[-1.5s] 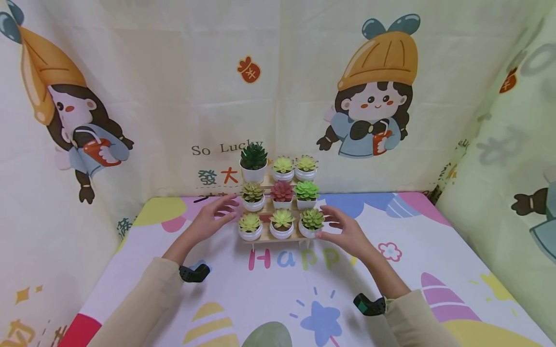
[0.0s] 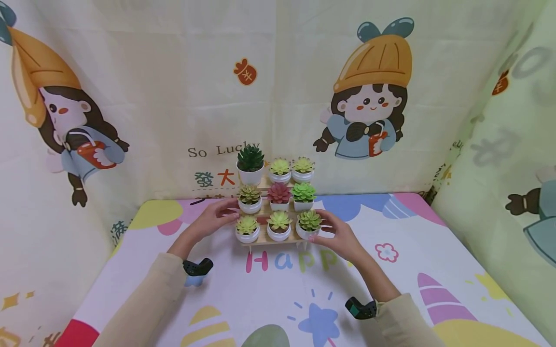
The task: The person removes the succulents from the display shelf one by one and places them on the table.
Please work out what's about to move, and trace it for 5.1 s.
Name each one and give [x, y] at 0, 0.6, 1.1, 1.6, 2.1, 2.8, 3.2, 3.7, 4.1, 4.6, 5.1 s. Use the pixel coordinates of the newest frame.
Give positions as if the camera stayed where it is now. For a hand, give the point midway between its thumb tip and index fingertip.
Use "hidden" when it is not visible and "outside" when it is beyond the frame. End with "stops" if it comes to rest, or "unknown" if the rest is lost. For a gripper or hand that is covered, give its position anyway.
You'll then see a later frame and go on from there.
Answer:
olive green succulent in white pot: [308, 225] [308, 225] [309, 224] [308, 225] [311, 224] [318, 221] [322, 221] [325, 220] stops
right hand: [312, 226] [310, 226] [310, 225] [309, 226] [311, 226] [319, 223] [323, 222] [328, 222] stops

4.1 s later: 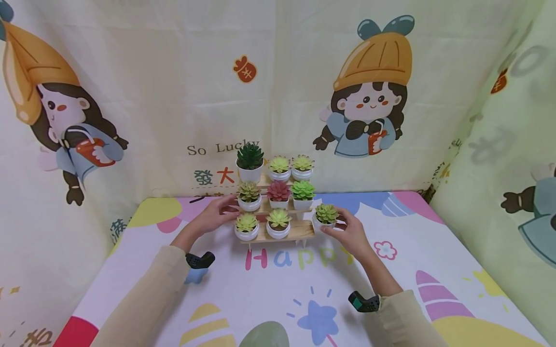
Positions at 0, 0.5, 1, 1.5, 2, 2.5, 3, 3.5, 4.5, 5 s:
olive green succulent in white pot: [325, 218] [326, 219] [326, 218] [326, 221] [325, 223] [323, 225] [323, 226] stops
right hand: [327, 219] [328, 220] [328, 220] [328, 222] [327, 225] [325, 227] [325, 228] [325, 224] [323, 211] [318, 208]

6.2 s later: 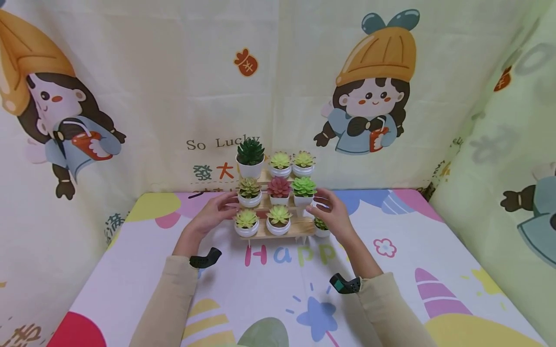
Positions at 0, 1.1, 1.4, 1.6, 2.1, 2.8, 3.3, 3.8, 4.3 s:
bright green succulent in white pot: [303, 192] [304, 191] [304, 191] [305, 191] [307, 190] [322, 191] [328, 192] [332, 193] [333, 195]
right hand: [312, 199] [307, 193] [305, 192] [305, 192] [309, 192] [322, 192] [328, 193] [332, 194] [334, 196]

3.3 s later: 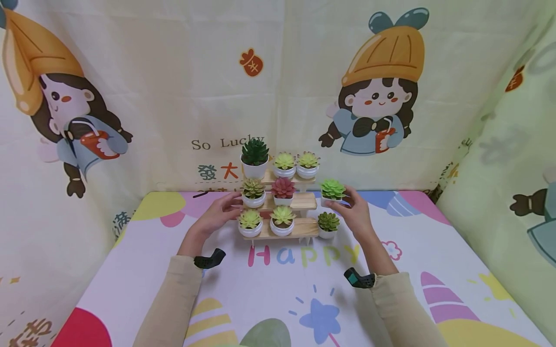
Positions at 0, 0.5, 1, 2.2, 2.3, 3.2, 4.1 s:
bright green succulent in white pot: [332, 193] [337, 195] [337, 196] [339, 200] [338, 201] [336, 207] [336, 208]
right hand: [333, 194] [336, 195] [339, 197] [341, 202] [341, 203] [342, 209] [343, 209]

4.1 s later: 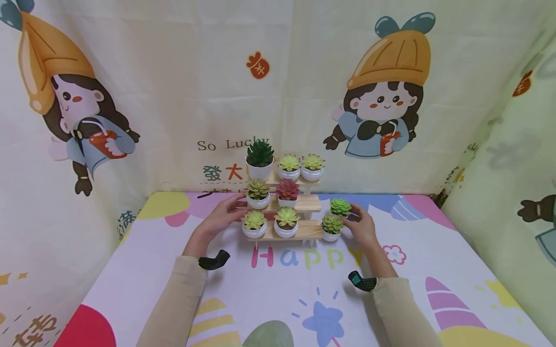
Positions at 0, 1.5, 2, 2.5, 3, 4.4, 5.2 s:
right hand: [347, 211] [353, 206] [350, 200] [344, 195] [338, 191] [326, 180] [320, 173]

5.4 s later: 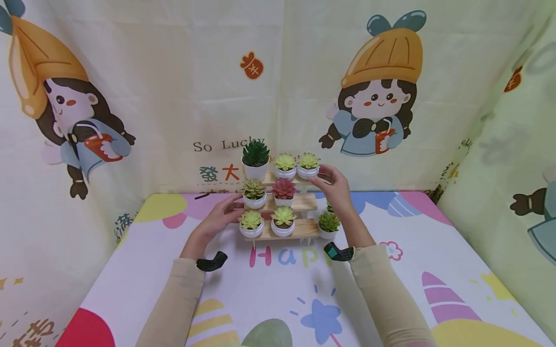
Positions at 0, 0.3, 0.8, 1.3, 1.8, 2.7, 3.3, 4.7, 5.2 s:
pale green succulent in round white pot: [308, 166] [308, 166] [308, 166] [308, 166] [308, 166] [310, 166] [311, 166] [323, 169] [328, 172]
right hand: [315, 171] [314, 171] [310, 169] [309, 167] [310, 167] [312, 167] [314, 166] [327, 171] [331, 173]

